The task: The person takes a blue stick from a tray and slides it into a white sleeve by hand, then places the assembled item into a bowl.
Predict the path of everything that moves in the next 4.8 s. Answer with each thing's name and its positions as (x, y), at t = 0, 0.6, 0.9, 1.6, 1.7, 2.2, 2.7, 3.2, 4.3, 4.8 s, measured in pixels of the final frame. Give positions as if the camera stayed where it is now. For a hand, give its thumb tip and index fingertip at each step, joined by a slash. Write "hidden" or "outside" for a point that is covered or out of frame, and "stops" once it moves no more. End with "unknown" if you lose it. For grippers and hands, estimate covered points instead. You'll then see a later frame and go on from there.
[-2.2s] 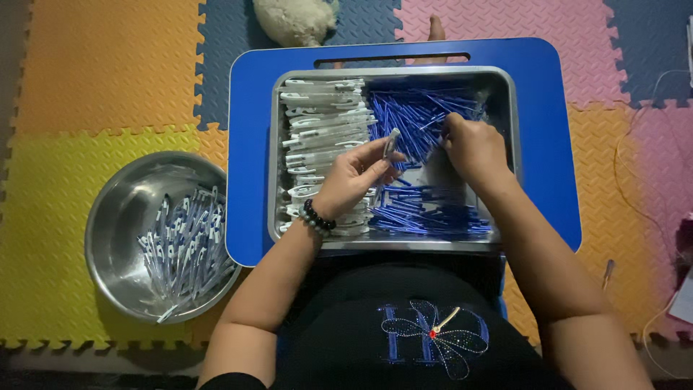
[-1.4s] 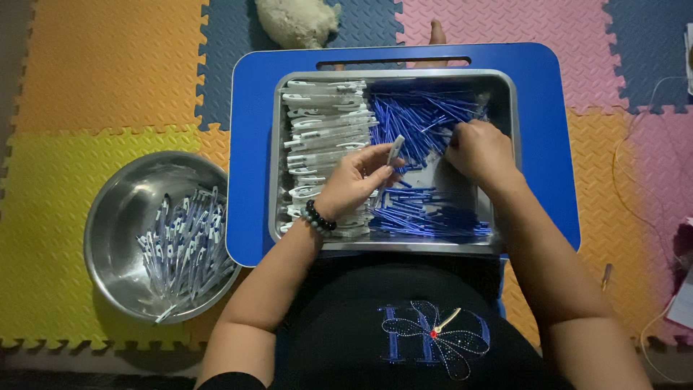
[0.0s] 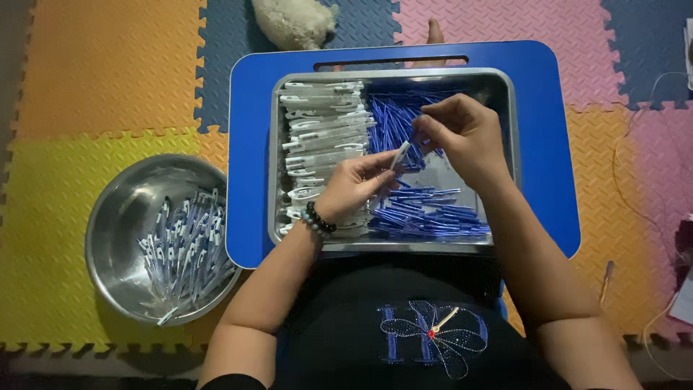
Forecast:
white and clear pen sleeve: (397, 158) (398, 158) (397, 155) (404, 151) (404, 151) (406, 153) (405, 157) (252, 142) hidden hidden
left hand: (393, 176)/(402, 151) (392, 175)/(399, 152) (391, 175)/(397, 152) (391, 171)/(397, 159) (390, 171)/(397, 159) (392, 175)/(397, 161) (390, 176)/(396, 164) (246, 168)/(251, 151) (292, 160)/(301, 150) (373, 159)/(362, 129)
right hand: (419, 122)/(422, 111) (418, 124)/(418, 118) (414, 128)/(413, 127) (418, 128)/(418, 129) (418, 127)/(419, 131) (419, 130)/(420, 135) (415, 128)/(422, 150) (420, 173)/(424, 170) (426, 169)/(424, 161) (443, 130)/(449, 122)

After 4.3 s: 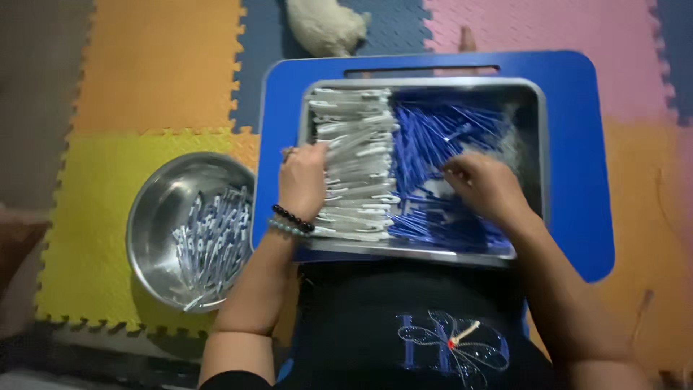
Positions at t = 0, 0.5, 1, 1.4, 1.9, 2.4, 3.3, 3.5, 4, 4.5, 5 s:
white and clear pen sleeve: hidden (402, 158) (422, 188) (420, 185) (400, 160) (410, 175) (407, 170) (403, 164) (404, 167) (414, 176) (415, 175)
left hand: (315, 164)/(323, 154) (394, 167)/(385, 137) (436, 192)/(432, 172) (433, 189)/(430, 170) (401, 162)/(401, 144) (414, 184)/(417, 158) (410, 179)/(413, 155) (403, 171)/(405, 148) (405, 175)/(407, 151) (418, 189)/(422, 163) (418, 186)/(422, 164)
right hand: (449, 177)/(447, 169) (468, 140)/(474, 131) (438, 170)/(441, 155) (428, 178)/(430, 171) (422, 197)/(427, 192) (462, 143)/(463, 127) (446, 154)/(444, 148) (438, 171)/(439, 166) (457, 175)/(462, 164) (439, 176)/(433, 159) (451, 163)/(444, 156)

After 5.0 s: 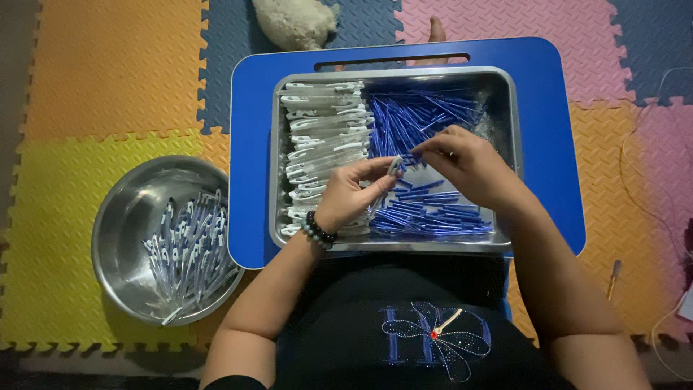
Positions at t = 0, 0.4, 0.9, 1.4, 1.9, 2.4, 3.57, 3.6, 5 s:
left hand: (396, 180)/(399, 158) (398, 181)/(402, 159) (397, 181)/(402, 160) (395, 179)/(401, 165) (396, 179)/(401, 166) (397, 182)/(403, 170) (397, 187)/(403, 176) (397, 187)/(403, 176) (292, 181)/(295, 173)
right hand: (427, 156)/(420, 148) (425, 143)/(416, 132) (411, 146)/(411, 131) (421, 136)/(416, 125) (418, 139)/(416, 141) (418, 141)/(417, 144) (420, 146)/(417, 155) (421, 146)/(417, 156) (452, 162)/(450, 151)

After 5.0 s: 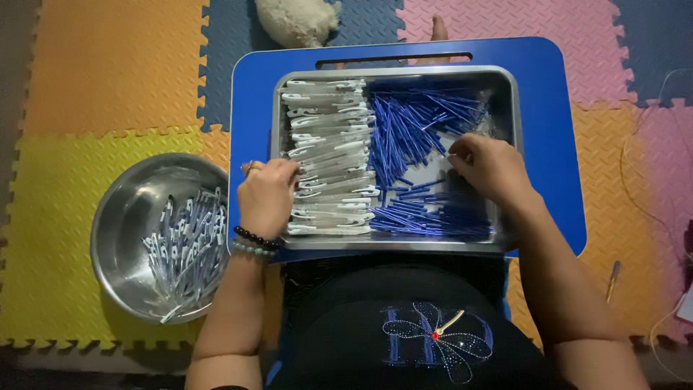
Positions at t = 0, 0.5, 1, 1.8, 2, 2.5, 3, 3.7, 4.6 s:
white and clear pen sleeve: hidden (323, 163) (396, 182) (382, 172) (383, 168) (389, 167) (390, 166) (396, 167) (400, 165)
thin blue stick: hidden hidden hidden hidden (416, 140) (430, 95) (397, 148) hidden hidden
left hand: (294, 180)/(297, 172) (337, 171)/(333, 157) (402, 189)/(402, 174) (389, 184)/(386, 163) (388, 178)/(385, 156) (394, 176)/(394, 153) (395, 179)/(396, 155) (393, 185)/(395, 157) (391, 182)/(400, 159)
right hand: (455, 162)/(453, 151) (436, 153)/(436, 143) (406, 175)/(406, 162) (418, 144)/(418, 140) (413, 148)/(418, 140) (415, 123)/(415, 115) (405, 148)/(403, 138) (443, 166)/(437, 157) (449, 145)/(439, 138)

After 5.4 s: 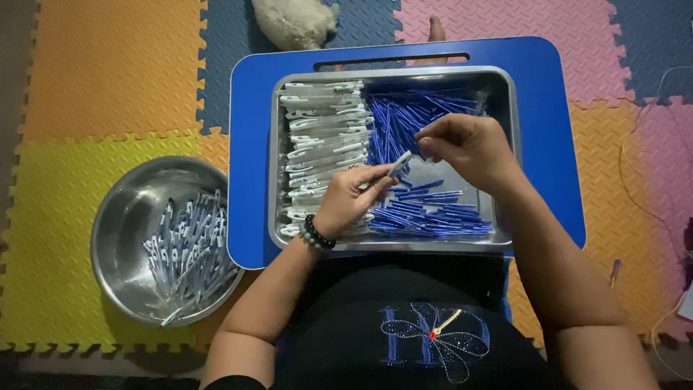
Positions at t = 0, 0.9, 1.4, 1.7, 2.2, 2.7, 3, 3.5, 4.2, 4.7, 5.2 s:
white and clear pen sleeve: (397, 165) (397, 165) (187, 173) (167, 214) hidden hidden hidden hidden hidden hidden hidden
white and clear pen sleeve: hidden hidden hidden hidden hidden (365, 158) (369, 157) (380, 160) (407, 165) (371, 152) (378, 157)
left hand: (392, 183)/(401, 167) (390, 180)/(394, 168) (194, 194)/(189, 185) (175, 216)/(168, 210) (319, 178)/(332, 168) (358, 150)/(352, 142) (349, 151)/(350, 148) (353, 153)/(359, 154) (389, 191)/(397, 171) (376, 166)/(375, 142) (381, 175)/(379, 152)
right hand: (423, 143)/(420, 137) (415, 149)/(411, 147) (468, 148)/(468, 145) (470, 170)/(456, 161) (459, 143)/(458, 136) (438, 147)/(441, 138) (420, 171)/(423, 161) (410, 165)/(411, 165) (424, 143)/(425, 139) (429, 139)/(429, 138) (438, 149)/(439, 145)

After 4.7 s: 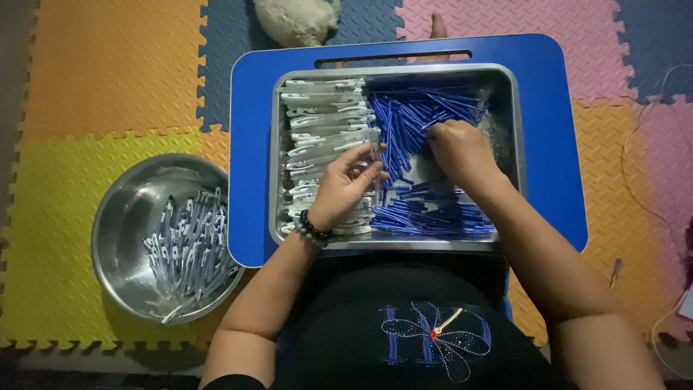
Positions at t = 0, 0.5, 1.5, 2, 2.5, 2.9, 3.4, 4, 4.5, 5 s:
white and clear pen sleeve: (376, 152) (383, 156) (386, 160) (390, 163) (397, 179) (388, 160) (390, 163) (396, 167) (395, 162) (396, 161)
thin blue stick: hidden hidden (425, 109) (408, 134) hidden hidden hidden hidden hidden hidden
left hand: (380, 166)/(379, 142) (386, 175)/(383, 151) (389, 177)/(389, 156) (391, 179)/(393, 157) (395, 191)/(403, 172) (388, 177)/(391, 155) (392, 179)/(395, 160) (395, 186)/(399, 166) (391, 176)/(395, 160) (391, 175)/(395, 161)
right hand: (433, 140)/(434, 139) (442, 150)/(444, 145) (429, 121)/(428, 108) (419, 136)/(414, 135) (405, 163)/(385, 158) (430, 179)/(430, 178) (427, 168)/(425, 130) (414, 141)/(420, 113) (417, 140)/(413, 130) (413, 146)/(412, 143)

